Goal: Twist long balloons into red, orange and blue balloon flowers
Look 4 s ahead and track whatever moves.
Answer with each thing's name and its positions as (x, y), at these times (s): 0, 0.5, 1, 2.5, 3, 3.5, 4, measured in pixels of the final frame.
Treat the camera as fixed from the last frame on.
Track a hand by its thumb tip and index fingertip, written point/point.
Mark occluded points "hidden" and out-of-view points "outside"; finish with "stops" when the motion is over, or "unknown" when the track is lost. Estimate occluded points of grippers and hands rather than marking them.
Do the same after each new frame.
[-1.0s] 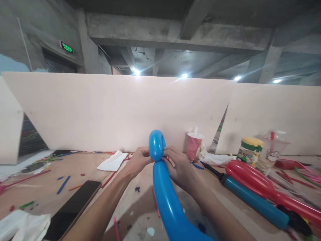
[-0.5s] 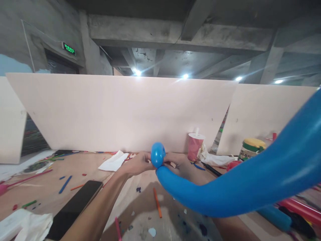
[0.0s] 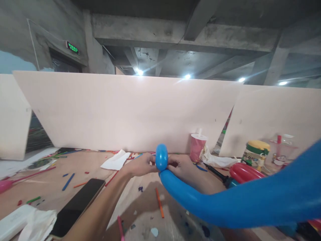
long blue balloon: (203, 204) (202, 203) (194, 196) (176, 180) (167, 179) (168, 181) (169, 178)
left hand: (163, 170)/(160, 174) (163, 171)/(161, 171) (163, 160)/(166, 162) (167, 159)/(169, 158) (161, 156)/(164, 158) (165, 159)/(166, 164) (166, 156)/(173, 157)
right hand: (165, 164)/(162, 160) (165, 165)/(162, 157) (166, 157)/(165, 152) (171, 155)/(172, 141) (172, 154)/(166, 149) (172, 161)/(167, 160) (171, 154)/(170, 157)

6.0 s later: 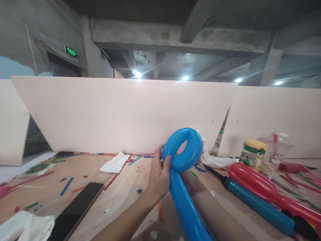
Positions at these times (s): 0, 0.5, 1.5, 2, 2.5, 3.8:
long blue balloon: (177, 181) (161, 172) (167, 166) (170, 152) (167, 151) (174, 158)
left hand: (168, 154)/(166, 145) (152, 142)/(140, 135) (153, 143)/(154, 145) (158, 146)/(165, 144) (160, 158)/(171, 157) (171, 172)/(175, 169)

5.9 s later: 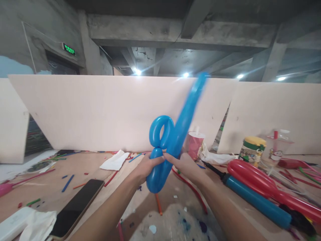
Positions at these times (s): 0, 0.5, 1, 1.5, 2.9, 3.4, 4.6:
long blue balloon: (170, 149) (173, 148) (168, 155) (171, 146) (178, 149) (170, 150) (166, 149)
left hand: (167, 155)/(168, 152) (169, 163)/(166, 158) (166, 165)/(169, 161) (171, 161)/(170, 157) (162, 154)/(173, 154) (160, 154)/(172, 159) (156, 153)/(171, 156)
right hand: (168, 154)/(169, 149) (169, 149)/(170, 148) (174, 158)/(172, 153) (168, 154)/(168, 146) (188, 139)/(190, 139) (180, 142)/(180, 141) (180, 138)/(179, 140)

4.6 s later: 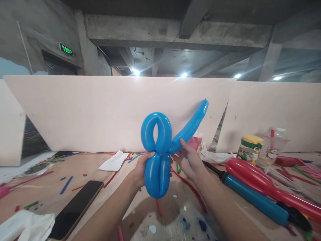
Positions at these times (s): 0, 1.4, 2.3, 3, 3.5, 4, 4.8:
long blue balloon: (165, 149) (160, 162) (165, 161) (165, 162) (160, 159) (164, 145) (159, 145)
left hand: (155, 154)/(170, 156) (156, 164)/(163, 163) (166, 176)/(173, 170) (167, 167)/(170, 165) (162, 163)/(164, 162) (161, 164)/(166, 162) (159, 148)/(160, 151)
right hand: (179, 138)/(177, 140) (159, 175)/(153, 162) (162, 166)/(162, 157) (174, 177)/(168, 169) (168, 175)/(163, 163) unknown

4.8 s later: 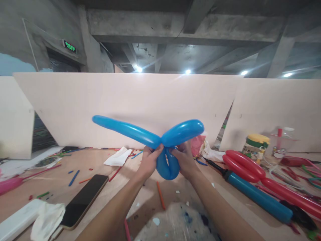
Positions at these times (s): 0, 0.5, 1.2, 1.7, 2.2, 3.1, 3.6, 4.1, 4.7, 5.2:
long blue balloon: (164, 142) (169, 149) (159, 142) (169, 150) (158, 144) (159, 155) (168, 150) (172, 149) (172, 146) (169, 146)
left hand: (163, 145)/(164, 148) (167, 148)/(171, 149) (166, 145)/(163, 145) (168, 147)/(172, 147) (166, 147)/(164, 147) unknown

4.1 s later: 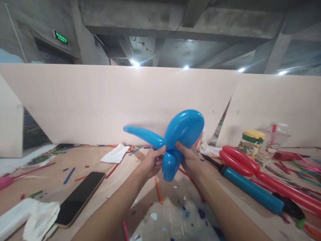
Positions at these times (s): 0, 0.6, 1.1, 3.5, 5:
long blue balloon: (170, 145) (170, 142) (166, 142) (147, 127) hidden
red balloon flower: (253, 169) (253, 169) (253, 169) (277, 134) (183, 116)
left hand: (168, 146)/(162, 154) (171, 144)/(173, 142) (174, 146)/(170, 144) (151, 136)/(146, 139) unknown
right hand: (175, 141)/(174, 135) (181, 133)/(178, 132) (177, 135)/(175, 137) (271, 142)/(271, 143) (177, 131)/(177, 129)

